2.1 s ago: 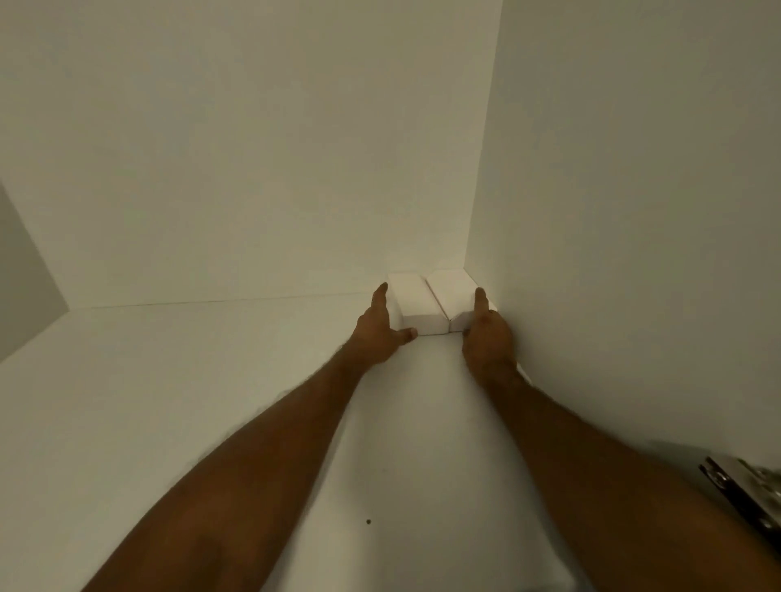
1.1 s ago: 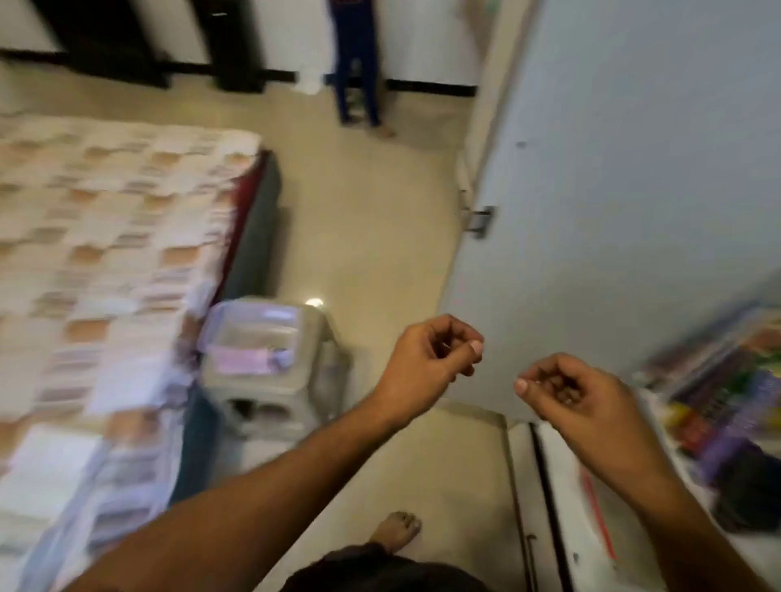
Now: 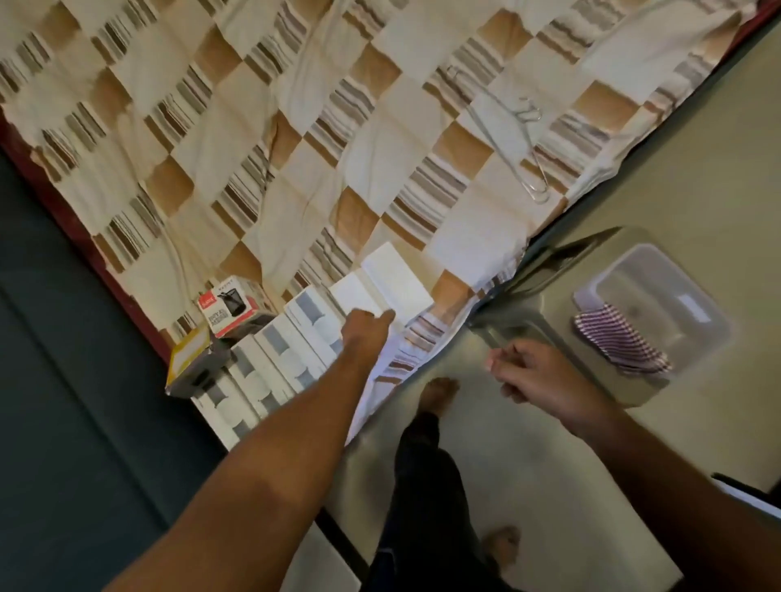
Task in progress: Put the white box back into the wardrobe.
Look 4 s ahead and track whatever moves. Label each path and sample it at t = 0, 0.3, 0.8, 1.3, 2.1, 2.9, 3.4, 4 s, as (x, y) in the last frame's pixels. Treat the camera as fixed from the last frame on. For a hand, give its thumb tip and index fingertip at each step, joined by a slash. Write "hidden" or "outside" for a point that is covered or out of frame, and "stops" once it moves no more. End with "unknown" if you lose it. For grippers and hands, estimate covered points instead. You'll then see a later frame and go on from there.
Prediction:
plain white box: (358, 294) (358, 294) (364, 312) (411, 297) hidden hidden hidden hidden
plain white box: (398, 282) (398, 282) (394, 280) (541, 309) hidden hidden hidden hidden
left hand: (396, 315)/(383, 331) (380, 321)/(404, 347) (374, 325)/(393, 331) (420, 320)/(428, 330) unknown
right hand: (484, 364)/(488, 364) (437, 320)/(446, 319) (401, 295)/(416, 290) (548, 336)/(546, 334) unknown

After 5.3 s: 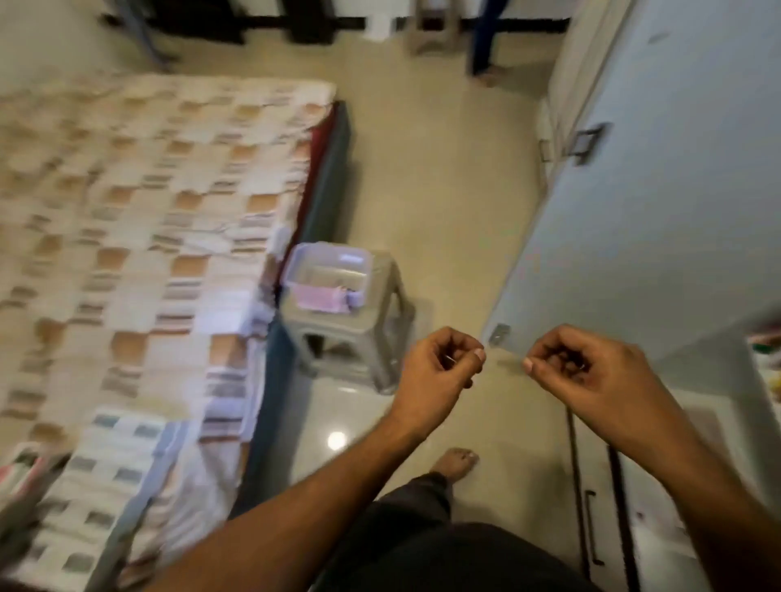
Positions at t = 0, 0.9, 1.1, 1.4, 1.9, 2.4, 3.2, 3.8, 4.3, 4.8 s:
white box with gray tracker picture: (132, 428) (132, 428) (132, 428) (132, 428) (123, 432) (115, 430) (361, 316) outside hidden hidden
white box with gray tracker picture: (110, 470) (110, 470) (110, 470) (110, 470) (120, 476) (102, 468) (301, 294) (664, 332) outside hidden
left hand: (478, 357)/(478, 358) (98, 476)/(142, 480) (96, 477)/(148, 480) (126, 475)/(159, 477) (146, 488)/(165, 486) (122, 483)/(141, 486) (263, 336)/(275, 336) (563, 344)/(562, 341) outside outside
right hand: (524, 367)/(535, 371) (142, 415)/(145, 412) (140, 416)/(142, 413) (165, 421)/(171, 418) (131, 443)/(147, 419) (129, 430)/(141, 424) (331, 372)/(371, 366) outside unknown

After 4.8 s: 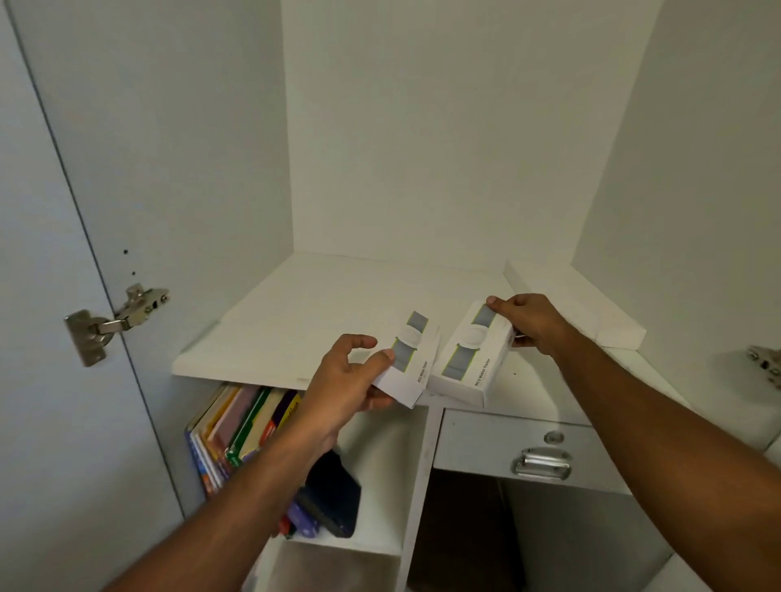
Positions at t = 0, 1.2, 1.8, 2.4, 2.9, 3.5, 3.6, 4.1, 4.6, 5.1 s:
white box with gray tracker picture: (472, 350) (499, 284) (496, 273) stops
white box with gray tracker picture: (409, 355) (469, 284) (469, 272) stops
left hand: (390, 354)/(379, 344) (458, 302)/(458, 285) (464, 287)/(462, 270) (462, 302)/(446, 273) (303, 443)/(300, 434) unknown
right hand: (489, 299)/(498, 316) (510, 308)/(503, 299) (509, 299)/(505, 291) (458, 342)/(464, 344) (331, 481)/(334, 480) unknown

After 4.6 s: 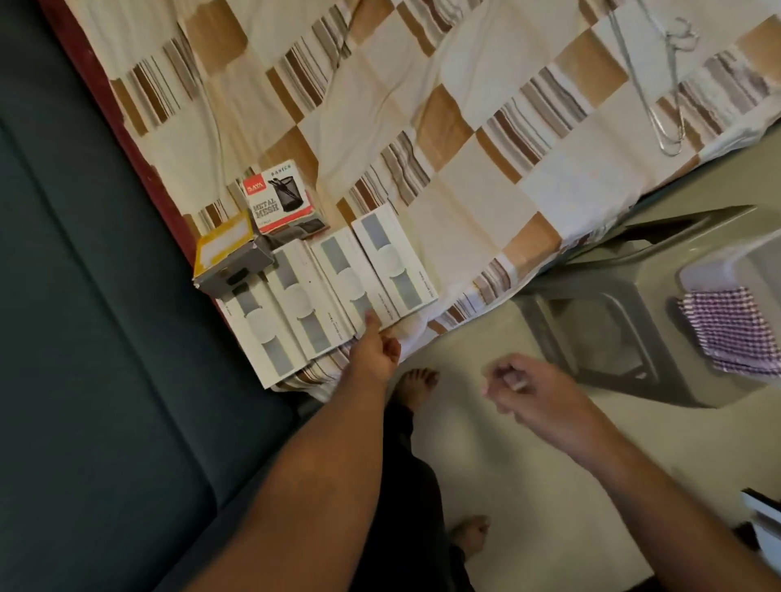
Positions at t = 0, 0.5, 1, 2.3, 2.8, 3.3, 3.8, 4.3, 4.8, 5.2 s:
white box with gray tracker picture: (394, 260) (391, 260) (641, 316) hidden hidden hidden hidden hidden hidden hidden
white box with gray tracker picture: (354, 282) (353, 287) (516, 277) hidden hidden hidden hidden hidden hidden hidden
left hand: (372, 306)/(381, 324) (372, 315)/(381, 328) (501, 345)/(488, 327) unknown
right hand: (479, 386)/(483, 381) (399, 296)/(426, 281) (620, 386)/(620, 376) unknown

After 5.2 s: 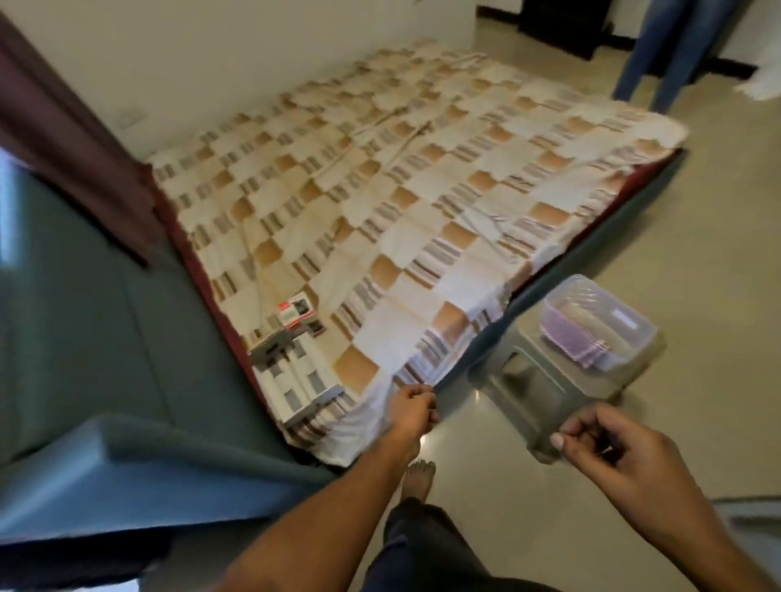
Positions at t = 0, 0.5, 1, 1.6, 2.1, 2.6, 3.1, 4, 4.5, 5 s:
white box with gray tracker picture: (311, 369) (311, 369) (317, 372) (390, 318) (389, 326) (394, 311) (498, 340) hidden hidden hidden
white box with gray tracker picture: (286, 388) (286, 388) (286, 388) (286, 388) (283, 387) (305, 384) (440, 336) hidden hidden hidden
left hand: (431, 406)/(437, 398) (314, 373)/(331, 392) (323, 381)/(336, 398) (368, 346)/(392, 363) (293, 392)/(300, 410) (317, 391)/(329, 406) (442, 373)/(440, 370) unknown
right hand: (557, 452)/(567, 448) (399, 351)/(398, 343) (394, 354)/(390, 346) (380, 343)/(391, 342) (397, 353)/(401, 353) (402, 339)/(406, 339) (521, 388)/(520, 381) unknown

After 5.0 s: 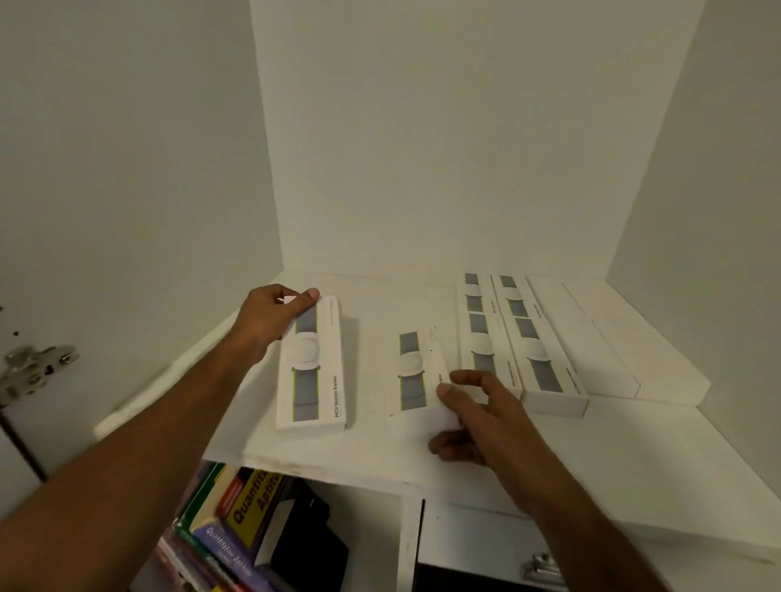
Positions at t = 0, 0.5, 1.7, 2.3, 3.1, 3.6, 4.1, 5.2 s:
white box with gray tracker picture: (417, 376) (406, 352) (425, 287) (406, 295) hidden hidden hidden hidden
white box with gray tracker picture: (311, 363) (352, 351) (398, 288) (370, 293) hidden hidden hidden hidden
left hand: (316, 287)/(305, 302) (359, 357)/(358, 326) (391, 314)/(397, 291) (352, 333)/(336, 288) unknown
right hand: (441, 385)/(446, 376) (419, 383)/(441, 363) (438, 309)/(439, 296) (314, 416)/(320, 406) unknown

